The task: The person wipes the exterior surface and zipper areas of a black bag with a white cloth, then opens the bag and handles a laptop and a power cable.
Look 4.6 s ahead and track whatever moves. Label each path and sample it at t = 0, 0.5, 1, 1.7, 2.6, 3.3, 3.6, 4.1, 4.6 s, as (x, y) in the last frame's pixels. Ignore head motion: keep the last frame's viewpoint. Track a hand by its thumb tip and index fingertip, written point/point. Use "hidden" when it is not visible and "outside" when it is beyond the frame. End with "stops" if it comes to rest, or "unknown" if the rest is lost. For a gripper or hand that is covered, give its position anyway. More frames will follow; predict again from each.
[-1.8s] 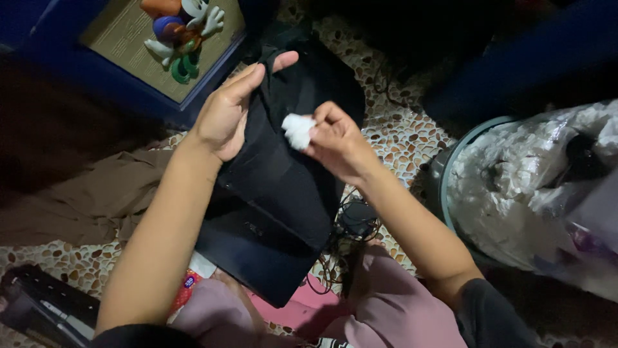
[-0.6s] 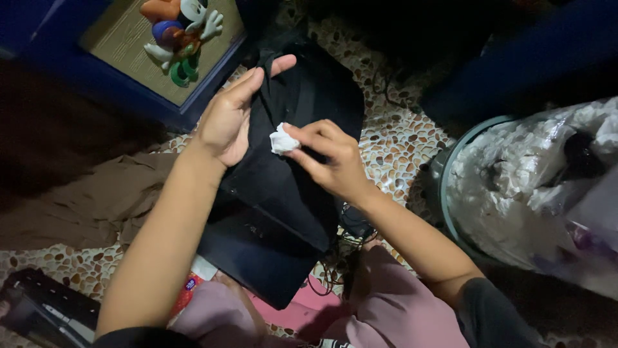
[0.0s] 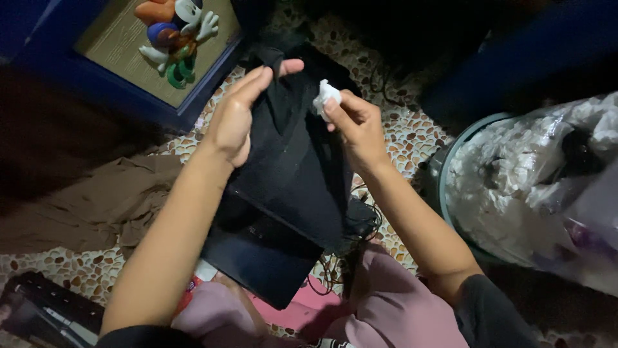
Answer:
black fabric bag: (290, 150) (295, 145) (285, 146) (280, 132) (284, 123) (301, 120) (301, 118) (304, 113) (293, 120)
crumpled white cloth: (326, 99) (288, 129) (359, 91) (350, 79) (318, 89) (347, 44) (340, 61) (353, 43) (332, 73)
left hand: (268, 73)/(297, 64) (268, 64)/(298, 56) (274, 64)/(304, 62) (276, 73)/(286, 82) (298, 99)/(294, 99) (289, 113)/(288, 106) (290, 112)/(286, 112) (304, 173)/(300, 156) (311, 105)/(287, 92)
right hand: (327, 107)/(318, 105) (300, 141)/(290, 131) (370, 97)/(370, 91) (351, 90)/(351, 84) (340, 93)/(337, 85) (349, 61)/(348, 52) (344, 71)/(345, 63) (361, 59)/(355, 46) (342, 86)/(343, 75)

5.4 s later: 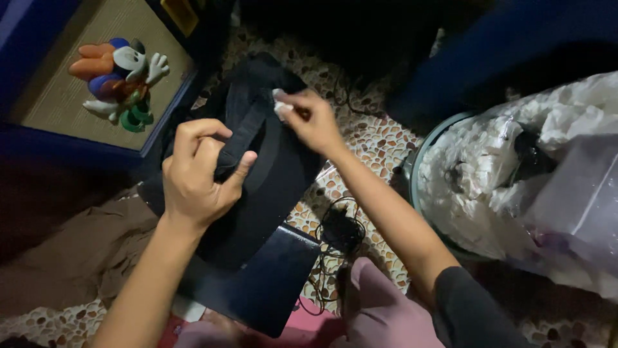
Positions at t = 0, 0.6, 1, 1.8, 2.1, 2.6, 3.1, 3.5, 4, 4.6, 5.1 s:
black fabric bag: (243, 162) (243, 171) (233, 165) (226, 157) (220, 149) (221, 148) (212, 163) (204, 178) (207, 117) (213, 134) (199, 148)
crumpled white cloth: (281, 104) (313, 103) (316, 115) (320, 139) (281, 161) (233, 206) (220, 221) (337, 153) (457, 127) (466, 143) hidden
left hand: (253, 149)/(226, 148) (259, 154)/(226, 155) (290, 178)/(254, 178) (212, 103)/(185, 102) (182, 115)/(181, 108) (189, 100)/(186, 93) unknown
right hand: (286, 109)/(280, 99) (309, 106)/(309, 100) (323, 93)/(321, 89) (329, 147)/(321, 137) (297, 173)/(284, 166) (253, 217)/(241, 212) (240, 232)/(234, 227) (348, 173)/(337, 161) (454, 139)/(454, 129) (476, 151)/(475, 141) outside

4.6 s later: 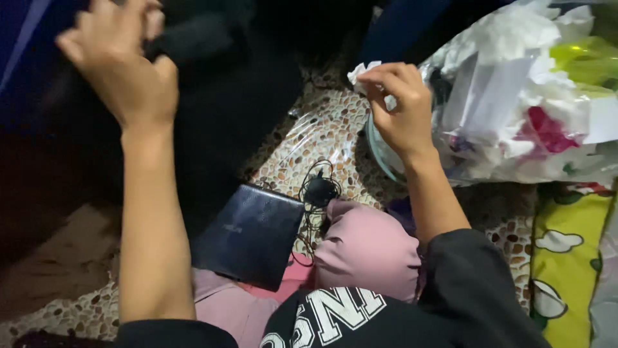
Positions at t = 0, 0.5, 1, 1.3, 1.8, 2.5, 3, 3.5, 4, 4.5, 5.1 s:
black fabric bag: (188, 97) (179, 101) (168, 117) (207, 138) (190, 97) (220, 115) (213, 141) (191, 172) (192, 175) (199, 133) (200, 113)
left hand: (132, 41)/(140, 13) (138, 25)/(141, 23) (192, 65)/(192, 52) (199, 89)/(204, 77) (148, 179)/(155, 155) (228, 159)/(162, 99) (152, 83)/(150, 52) (148, 90)/(148, 69) (155, 107)/(166, 92) (139, 62)/(142, 36) (150, 74)/(140, 65)
right hand: (375, 83)/(368, 73) (531, 50)/(522, 30) (255, 5)/outside (275, 69)/(275, 62) (290, 37)/(297, 38) (288, 30)/(284, 28) (226, 14)/outside (254, 28)/(256, 38) (232, 28)/(235, 23) (299, 41)/outside (234, 1)/(239, 25)

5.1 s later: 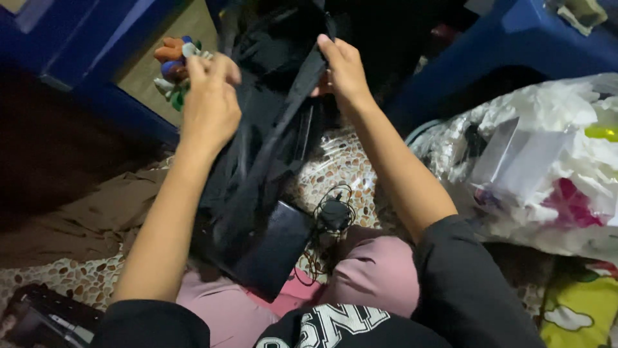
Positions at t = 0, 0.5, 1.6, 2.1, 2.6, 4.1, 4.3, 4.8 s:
black fabric bag: (266, 126) (264, 114) (287, 126) (286, 117) (284, 122) (287, 140) (300, 132) (260, 173)
dark ASUS laptop: (273, 253) (273, 253) (273, 253) (273, 253) (224, 237) (276, 232) (295, 240) (357, 196)
left hand: (238, 84)/(231, 76) (267, 89)/(261, 91) (272, 61)/(278, 59) (226, 129)/(229, 108) (234, 136)/(234, 113) (240, 135)/(231, 138) (250, 139)/(240, 140) (234, 127)/(232, 117)
right hand: (322, 40)/(319, 59) (344, 30)/(336, 22) (307, 117)/(310, 82) (340, 110)/(343, 90) (250, 257)/(256, 239) (310, 240)/(307, 214) (337, 255)/(332, 218) (411, 229)/(440, 196)

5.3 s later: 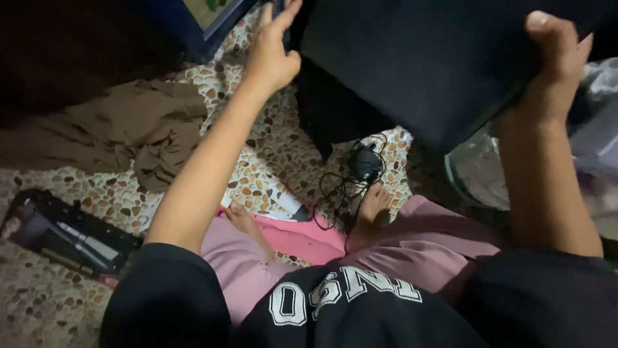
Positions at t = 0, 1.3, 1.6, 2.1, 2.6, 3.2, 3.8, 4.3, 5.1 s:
black fabric bag: (328, 111) (352, 76) (373, 74) (386, 54) (374, 50) (375, 77) (422, 39) outside (352, 13)
dark ASUS laptop: (444, 58) (448, 64) (420, 47) (385, 35) (350, 41) (367, 46) stops
black power adapter with cable: (364, 164) (364, 164) (364, 164) (364, 164) (364, 164) (364, 164) (364, 164) (364, 164) (355, 173)
left hand: (291, 51)/outside outside (327, 6)/outside (336, 9)/outside (334, 53)/outside (326, 45)/(307, 31) outside/(304, 5) (310, 4)/(300, 10) outside
right hand: (536, 36)/(538, 47) (470, 32)/outside (401, 46)/(439, 1) (370, 57)/(401, 20) (336, 73)/(362, 36) (391, 40)/(400, 41) (415, 15)/(422, 39) (415, 59)/(409, 85) (371, 190)/(345, 161)

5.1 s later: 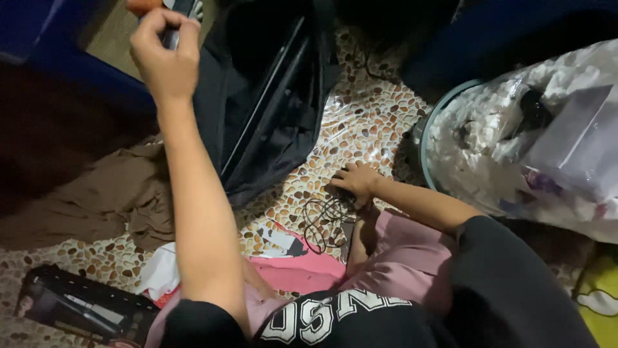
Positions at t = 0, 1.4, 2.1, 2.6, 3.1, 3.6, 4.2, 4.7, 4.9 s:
black fabric bag: (261, 97) (221, 79) stops
black power adapter with cable: (343, 193) (294, 130) (303, 137) (311, 118) (318, 35) (302, 104) (295, 84) (273, 96) (263, 95)
left hand: (182, 16)/(182, 23) (252, 102)/(235, 68) (291, 111)/(299, 100) (271, 75)/(263, 67) (272, 53)/(250, 91) (227, 133)/(197, 77) (124, 85)/(130, 126) (254, 108)/(202, 21) (256, 113)/(239, 72)
right hand: (360, 207)/(331, 184) (285, 135)/(283, 102) (310, 125)/(312, 133) (340, 70)/(326, 66) (392, 37)/(373, 52) (353, 33)/(346, 57) outside/(392, 29) (243, 86)/(255, 116) (238, 97)/(254, 119)

